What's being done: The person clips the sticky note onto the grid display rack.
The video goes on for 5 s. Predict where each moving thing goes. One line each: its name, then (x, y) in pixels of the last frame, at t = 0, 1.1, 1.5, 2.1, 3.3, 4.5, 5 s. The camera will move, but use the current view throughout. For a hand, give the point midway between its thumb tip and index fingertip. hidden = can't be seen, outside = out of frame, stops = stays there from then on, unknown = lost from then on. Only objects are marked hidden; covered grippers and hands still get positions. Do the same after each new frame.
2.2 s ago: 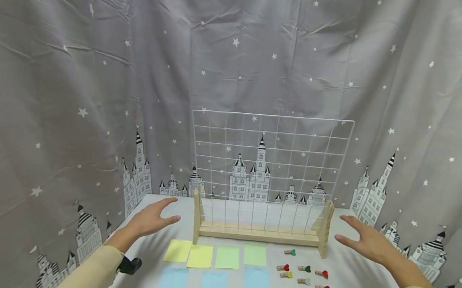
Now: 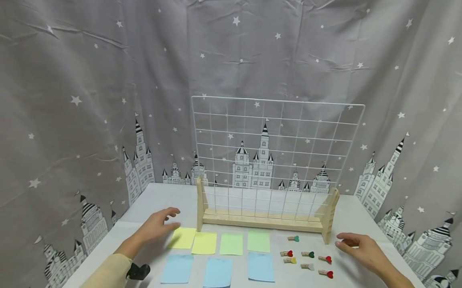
yellow sticky note: (183, 238) (183, 238) (183, 238) (183, 239) (183, 237) (182, 233) (185, 227)
wooden clip with red heart: (326, 259) (326, 259) (326, 259) (326, 259) (327, 257) (329, 245) (324, 242)
left hand: (172, 217) (173, 225) (172, 226) (171, 228) (169, 228) (168, 223) (169, 217)
right hand: (326, 239) (320, 255) (319, 258) (323, 255) (320, 254) (321, 242) (318, 234)

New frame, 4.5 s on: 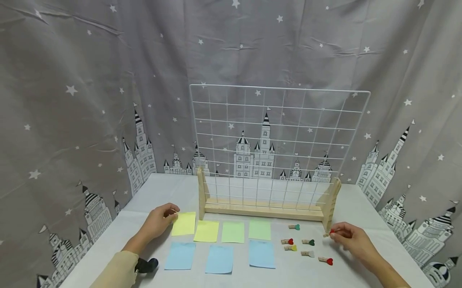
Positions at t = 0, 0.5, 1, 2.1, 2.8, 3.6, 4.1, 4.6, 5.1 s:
yellow sticky note: (184, 223) (187, 217) (188, 215) (189, 215) (188, 216) (186, 211) (189, 206) (194, 202) (196, 198)
wooden clip with red heart: (329, 234) (324, 231) (323, 243) (323, 243) (322, 241) (325, 227) (317, 219) (310, 204) (305, 195)
left hand: (170, 213) (171, 207) (171, 207) (172, 207) (171, 208) (169, 203) (171, 197) (176, 193) (180, 186)
right hand: (321, 232) (318, 224) (315, 225) (312, 238) (312, 240) (311, 225) (306, 214) (301, 200) (295, 191)

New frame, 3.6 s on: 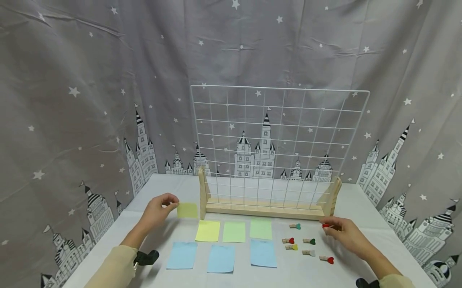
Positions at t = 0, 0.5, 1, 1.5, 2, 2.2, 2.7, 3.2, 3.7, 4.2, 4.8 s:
yellow sticky note: (187, 210) (191, 205) (195, 202) (197, 198) (203, 187) (205, 183) (210, 172) (217, 160) (222, 149) (228, 143) (235, 136)
wooden clip with red heart: (326, 226) (317, 218) (310, 203) (305, 194) (297, 179) (291, 172) (279, 156) (271, 144) (260, 132) (252, 126) (243, 121)
left hand: (170, 203) (173, 197) (177, 193) (181, 186) (185, 177) (188, 172) (193, 161) (200, 148) (205, 138) (211, 131) (216, 124)
right hand: (312, 224) (306, 214) (301, 199) (295, 190) (287, 176) (283, 170) (271, 153) (263, 140) (251, 129) (244, 122) (234, 115)

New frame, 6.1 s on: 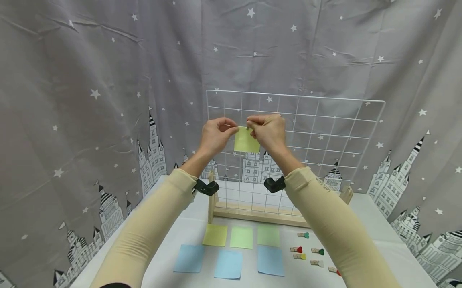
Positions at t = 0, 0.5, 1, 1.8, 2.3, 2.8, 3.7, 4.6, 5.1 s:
left hand: (229, 128) (229, 128) (230, 127) (229, 127) (227, 130) (224, 135) (220, 148) (212, 158) (210, 161)
right hand: (238, 122) (237, 122) (237, 122) (240, 120) (238, 121) (239, 124) (247, 129) (256, 143) (261, 149)

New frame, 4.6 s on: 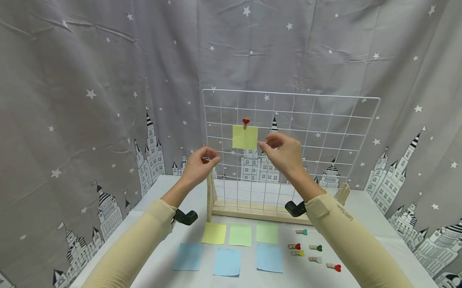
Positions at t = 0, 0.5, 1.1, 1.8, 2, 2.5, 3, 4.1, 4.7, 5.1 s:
left hand: (210, 157) (208, 160) (207, 166) (206, 169) (205, 171) (204, 174) (202, 177) (200, 184) (200, 187) (200, 190)
right hand: (253, 142) (258, 147) (266, 154) (273, 160) (276, 162) (280, 166) (283, 169) (289, 179) (295, 185) (298, 189)

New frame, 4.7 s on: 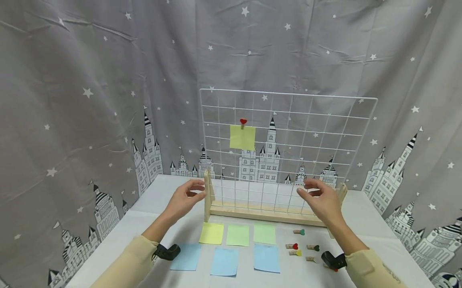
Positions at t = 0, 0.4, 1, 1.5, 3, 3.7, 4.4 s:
left hand: (197, 187) (197, 190) (193, 195) (190, 199) (187, 213) (183, 223) (182, 230)
right hand: (292, 185) (296, 189) (298, 194) (301, 199) (306, 217) (309, 228) (318, 238)

